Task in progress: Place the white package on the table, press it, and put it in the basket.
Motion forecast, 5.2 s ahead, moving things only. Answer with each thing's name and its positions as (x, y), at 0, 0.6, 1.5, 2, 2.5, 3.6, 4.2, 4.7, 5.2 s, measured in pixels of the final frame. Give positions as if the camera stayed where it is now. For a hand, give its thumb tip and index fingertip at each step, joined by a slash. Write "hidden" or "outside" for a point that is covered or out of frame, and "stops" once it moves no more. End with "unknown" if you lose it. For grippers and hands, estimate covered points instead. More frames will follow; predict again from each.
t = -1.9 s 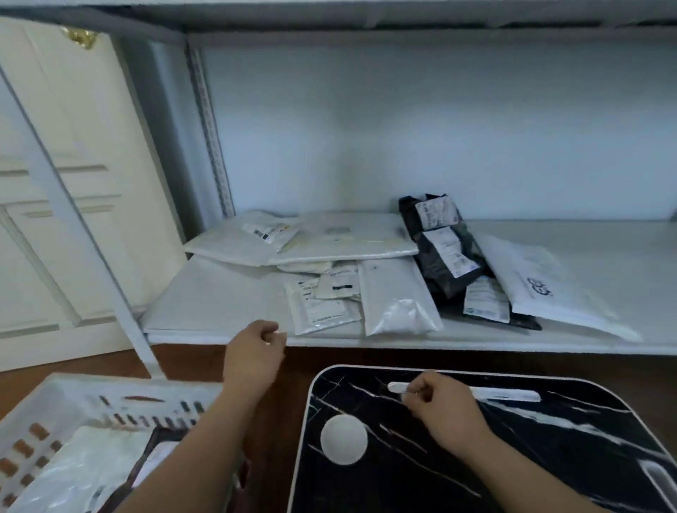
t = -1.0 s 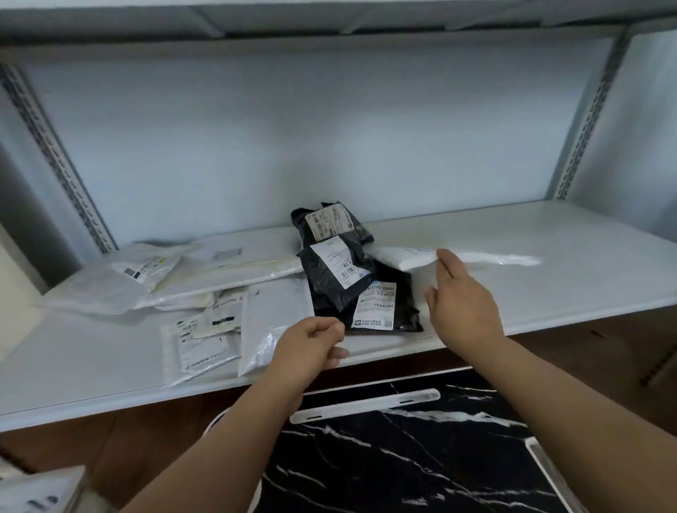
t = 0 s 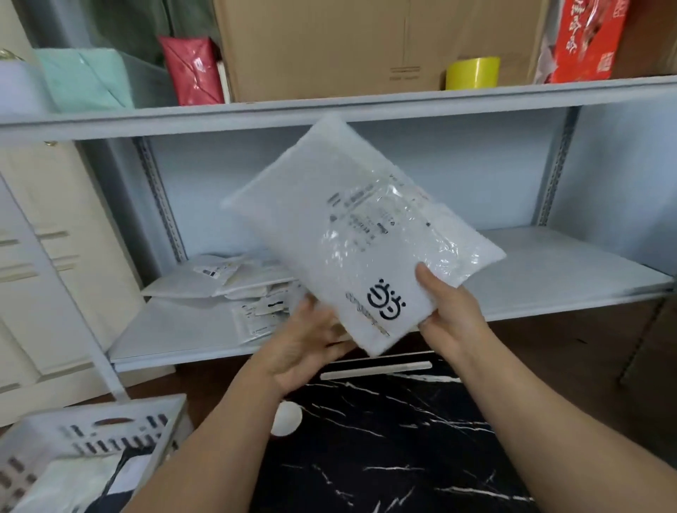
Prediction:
white dangdang.com mailer with black logo: (362, 233) (375, 425) (360, 465) (362, 465) (362, 467) (361, 462) (359, 466) (365, 447) (201, 397)
left hand: (349, 308)/(344, 288) (304, 363)/(302, 391) (357, 433)/(346, 419) (354, 436)/(347, 417) (354, 446)/(348, 429) (346, 482)/(327, 424) (320, 464)/(287, 449) (295, 424)/(292, 418) (89, 387)/(94, 397)
right hand: (412, 268)/(411, 258) (425, 391)/(438, 413) (361, 439)/(364, 413) (361, 441)/(361, 415) (358, 438)/(354, 414) (349, 457)/(352, 421) (399, 470)/(409, 435) (405, 452)/(440, 448) (252, 389)/(258, 383)

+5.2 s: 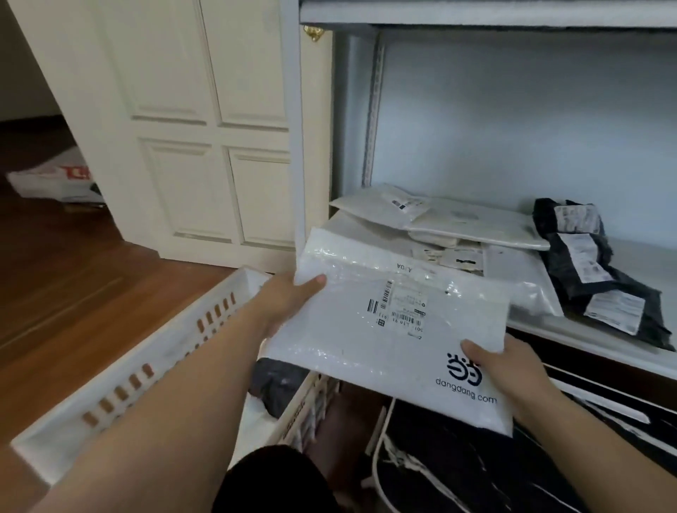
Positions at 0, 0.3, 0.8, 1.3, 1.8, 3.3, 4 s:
white dangdang.com mailer with black logo: (394, 323) (286, 324) (195, 415) (195, 468) (205, 470) hidden hidden
left hand: (330, 273)/(324, 282) (205, 296)/(193, 307) (151, 331)/(153, 338) (150, 421)/(148, 400) (213, 499)/(196, 415) (527, 288)/(489, 288) (506, 267)/(490, 260)
right hand: (461, 345)/(464, 341) (338, 324)/(341, 314) (253, 402)/(270, 386) (207, 492)/(219, 466) (225, 512)/(250, 494) (595, 321)/(588, 338) (556, 299)/(561, 279)

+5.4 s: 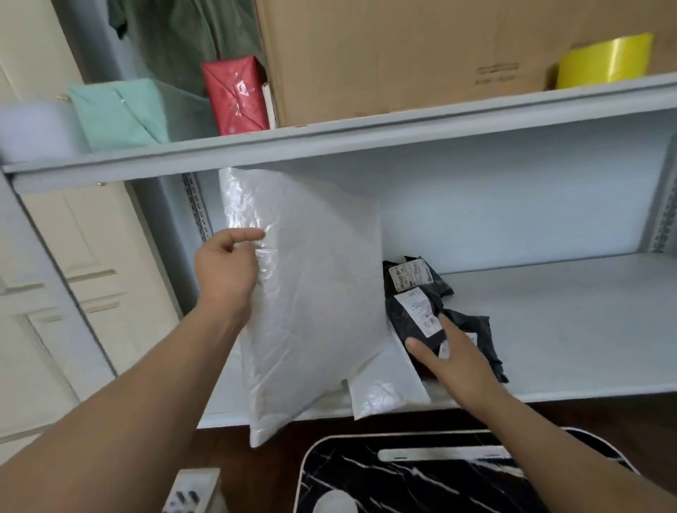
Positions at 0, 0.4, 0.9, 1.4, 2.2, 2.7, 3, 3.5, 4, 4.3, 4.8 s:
large white bubble mailer: (309, 296) (355, 365) outside (502, 481) outside outside outside outside outside outside outside
left hand: (242, 252)/(263, 231) (219, 352)/(235, 320) (336, 496)/(325, 495) (346, 443)/(348, 461) outside outside/(406, 477) outside/(418, 497) outside/(418, 505) outside/(417, 502) outside/(418, 490) outside
right hand: (404, 337)/(425, 314) (486, 374)/(491, 346) (546, 511)/(565, 489) (591, 438)/(574, 455) outside/(529, 511) outside/(470, 486) outside/(448, 499) outside outside/(422, 480) outside outside

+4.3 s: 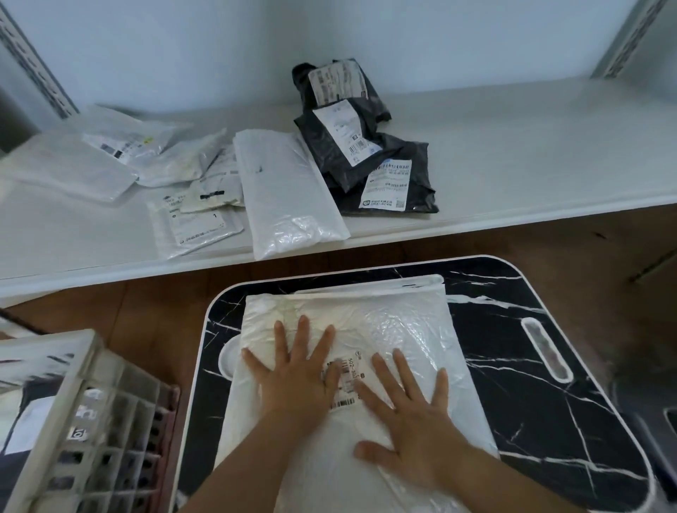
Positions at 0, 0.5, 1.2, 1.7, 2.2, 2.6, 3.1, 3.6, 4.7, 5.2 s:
large white bubble mailer: (354, 397) (366, 413) (355, 379) (349, 370) (351, 370) (355, 376) (355, 438) outside outside outside
left hand: (338, 359)/(329, 320) (339, 428)/(334, 389) (338, 396)/(332, 376) (335, 362)/(326, 331) (333, 361)/(325, 328) (321, 386)/(291, 339) (230, 434)/(219, 433) outside outside (55, 492)/outside
right hand: (352, 442)/(357, 385) (360, 434)/(370, 409) (345, 405)/(359, 377) (337, 368)/(347, 313) (358, 427)/(364, 356) (406, 459)/(413, 366) (432, 393)/(466, 381) (175, 490)/(175, 481) outside/(36, 481) outside/(27, 492)

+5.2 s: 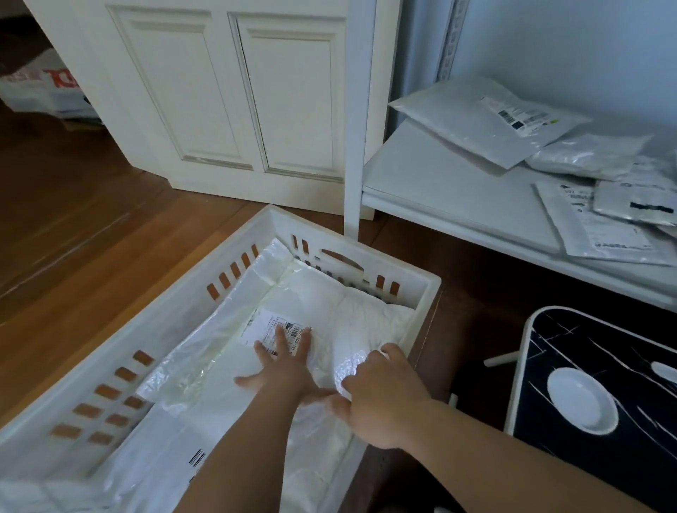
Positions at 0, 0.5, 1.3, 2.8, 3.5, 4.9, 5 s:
large white bubble mailer: (288, 365) (303, 322) stops
left hand: (342, 390)/(305, 326) (396, 294)/(366, 246) outside outside outside outside outside
right hand: (329, 387)/(356, 386) (447, 335)/(451, 320) outside outside outside outside outside

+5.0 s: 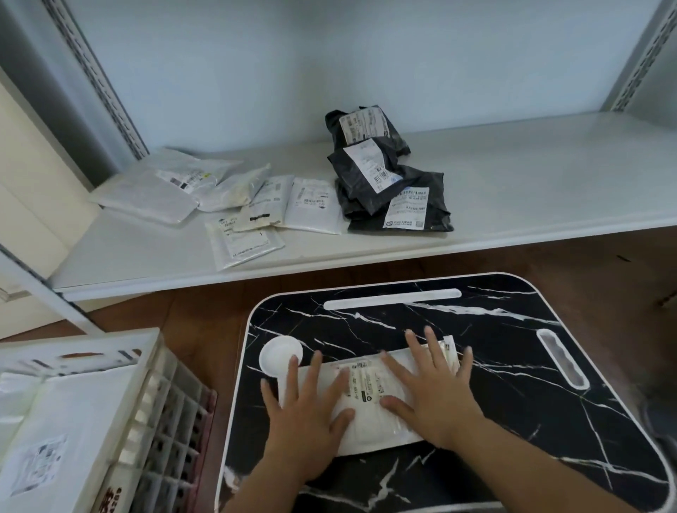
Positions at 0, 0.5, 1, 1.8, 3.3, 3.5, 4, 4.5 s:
narrow white padded mailer: (368, 402) (375, 401) (369, 401) (354, 391) (348, 380) (348, 379) (351, 383) (323, 374)
left hand: (353, 404)/(345, 368) (366, 409)/(358, 383) (375, 404)/(372, 367) (393, 413)/(401, 371) (408, 468)/(409, 390) (408, 469)/(408, 390) (380, 403)/(353, 356) (312, 392)/(304, 383)
right hand: (380, 390)/(382, 343) (371, 396)/(379, 361) (432, 358)/(440, 331) (432, 363)/(430, 351) (431, 404)/(446, 394) (435, 398)/(443, 399) (413, 376)/(433, 381) (380, 408)/(388, 391)

